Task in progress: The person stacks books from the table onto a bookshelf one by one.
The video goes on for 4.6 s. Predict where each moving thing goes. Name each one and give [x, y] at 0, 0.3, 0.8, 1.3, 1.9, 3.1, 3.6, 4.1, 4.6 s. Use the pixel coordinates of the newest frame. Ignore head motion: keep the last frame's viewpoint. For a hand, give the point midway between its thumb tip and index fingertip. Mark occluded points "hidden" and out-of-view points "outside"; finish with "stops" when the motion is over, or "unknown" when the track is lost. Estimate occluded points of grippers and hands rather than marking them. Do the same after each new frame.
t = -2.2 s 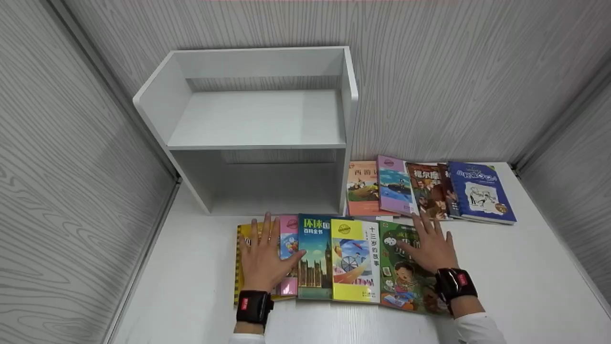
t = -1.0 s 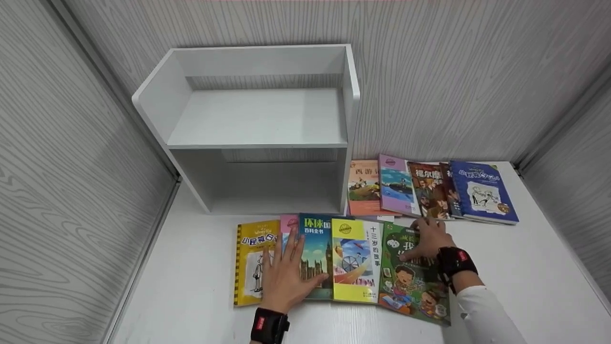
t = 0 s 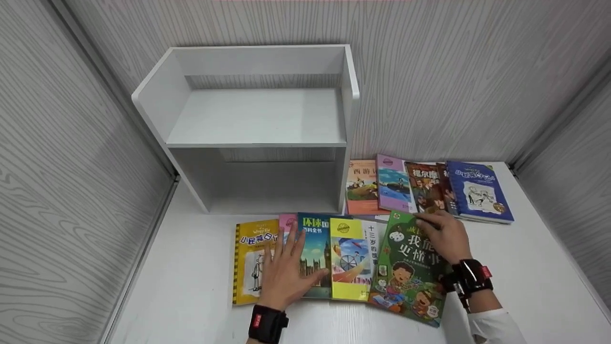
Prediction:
green cartoon children's book: [412, 269] [401, 262] [373, 273] [364, 276] [350, 261] [341, 228] [340, 242] [336, 241] [327, 223]
left hand: [312, 244] [321, 244] [335, 241] [337, 247] [319, 241] [291, 228] [289, 235] [289, 241] [282, 232]
right hand: [410, 214] [399, 213] [365, 228] [359, 227] [395, 228] [380, 238] [385, 232] [371, 240] [364, 231]

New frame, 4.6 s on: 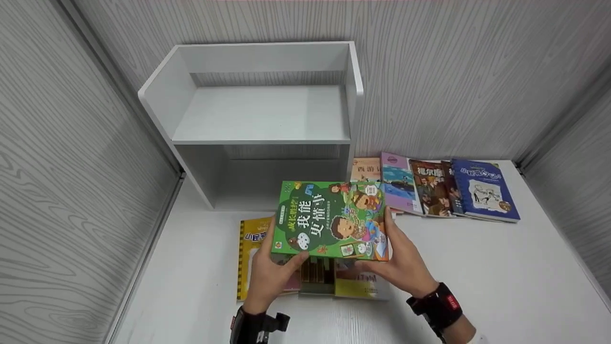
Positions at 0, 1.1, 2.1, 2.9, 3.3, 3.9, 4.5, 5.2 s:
green cartoon children's book: [330, 220] [285, 143] [287, 119] [287, 113] stops
left hand: [286, 229] [236, 156] [245, 132] [239, 128] [239, 127] [238, 127] [237, 126] [260, 178]
right hand: [368, 228] [327, 155] [321, 130] [325, 127] [326, 126] [325, 128] [324, 127] [344, 169]

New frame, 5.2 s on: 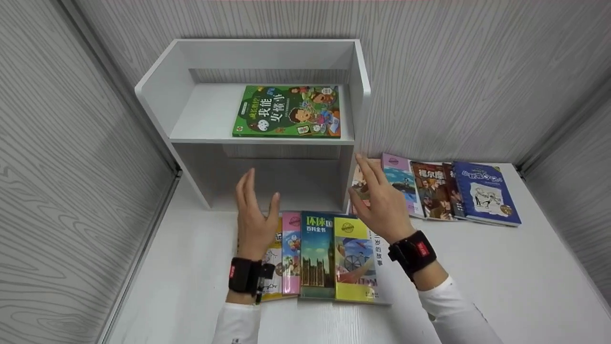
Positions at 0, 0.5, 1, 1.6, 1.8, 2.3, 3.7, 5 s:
yellow and white book with Ferris wheel: [361, 260] [361, 260] [361, 260] [361, 260] [362, 260] [363, 259] [359, 230] [350, 243]
left hand: [260, 177] [317, 239] [333, 258] [336, 260] [336, 259] [338, 255] [326, 237] [300, 225]
right hand: [348, 169] [377, 212] [382, 247] [379, 258] [378, 259] [376, 259] [373, 242] [380, 244]

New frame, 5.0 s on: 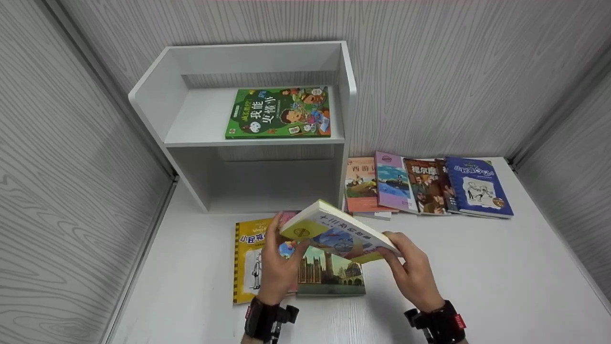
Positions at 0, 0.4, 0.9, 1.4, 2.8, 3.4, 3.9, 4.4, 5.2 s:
yellow and white book with Ferris wheel: [340, 236] [338, 242] [342, 236] [331, 227] [299, 224] [293, 210] [291, 200] [291, 194] [290, 191]
left hand: [294, 223] [305, 233] [298, 226] [288, 223] [264, 222] [265, 212] [264, 202] [263, 199] [259, 199]
right hand: [372, 238] [368, 236] [388, 217] [378, 223] [328, 225] [314, 212] [311, 202] [316, 200] [322, 208]

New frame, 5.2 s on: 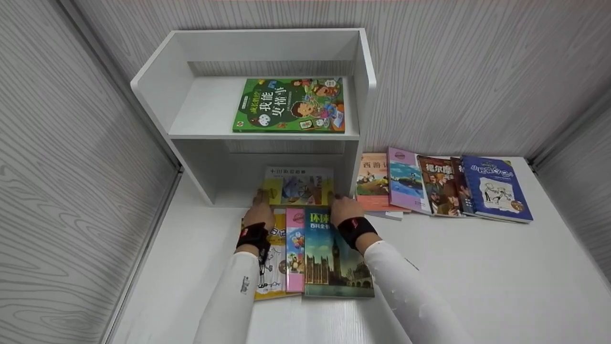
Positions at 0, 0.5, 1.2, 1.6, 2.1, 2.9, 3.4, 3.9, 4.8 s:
yellow and white book with Ferris wheel: [298, 186] [297, 183] [298, 185] [294, 220] stops
teal book with Big Ben cover: [337, 251] [337, 251] [337, 251] [337, 251] [337, 251] [338, 258] [339, 261] [343, 266] [343, 258]
left hand: [266, 194] [264, 198] [263, 192] [273, 193] [296, 223] [308, 249] [310, 252] stops
right hand: [331, 206] [332, 205] [330, 199] [334, 199] [350, 208] [362, 243] [359, 247] stops

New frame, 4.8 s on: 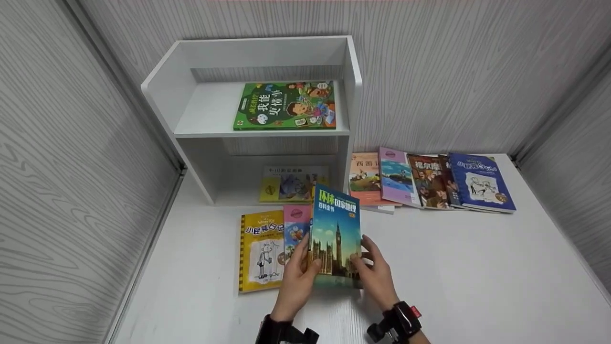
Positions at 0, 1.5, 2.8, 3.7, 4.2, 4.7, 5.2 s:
teal book with Big Ben cover: [336, 237] [344, 219] [344, 230] [322, 218] [314, 209] [298, 170] [284, 124]
left hand: [310, 241] [301, 227] [290, 216] [263, 217] [260, 210] [247, 185] [235, 138]
right hand: [354, 240] [376, 224] [387, 213] [372, 222] [354, 221] [342, 181] [325, 132]

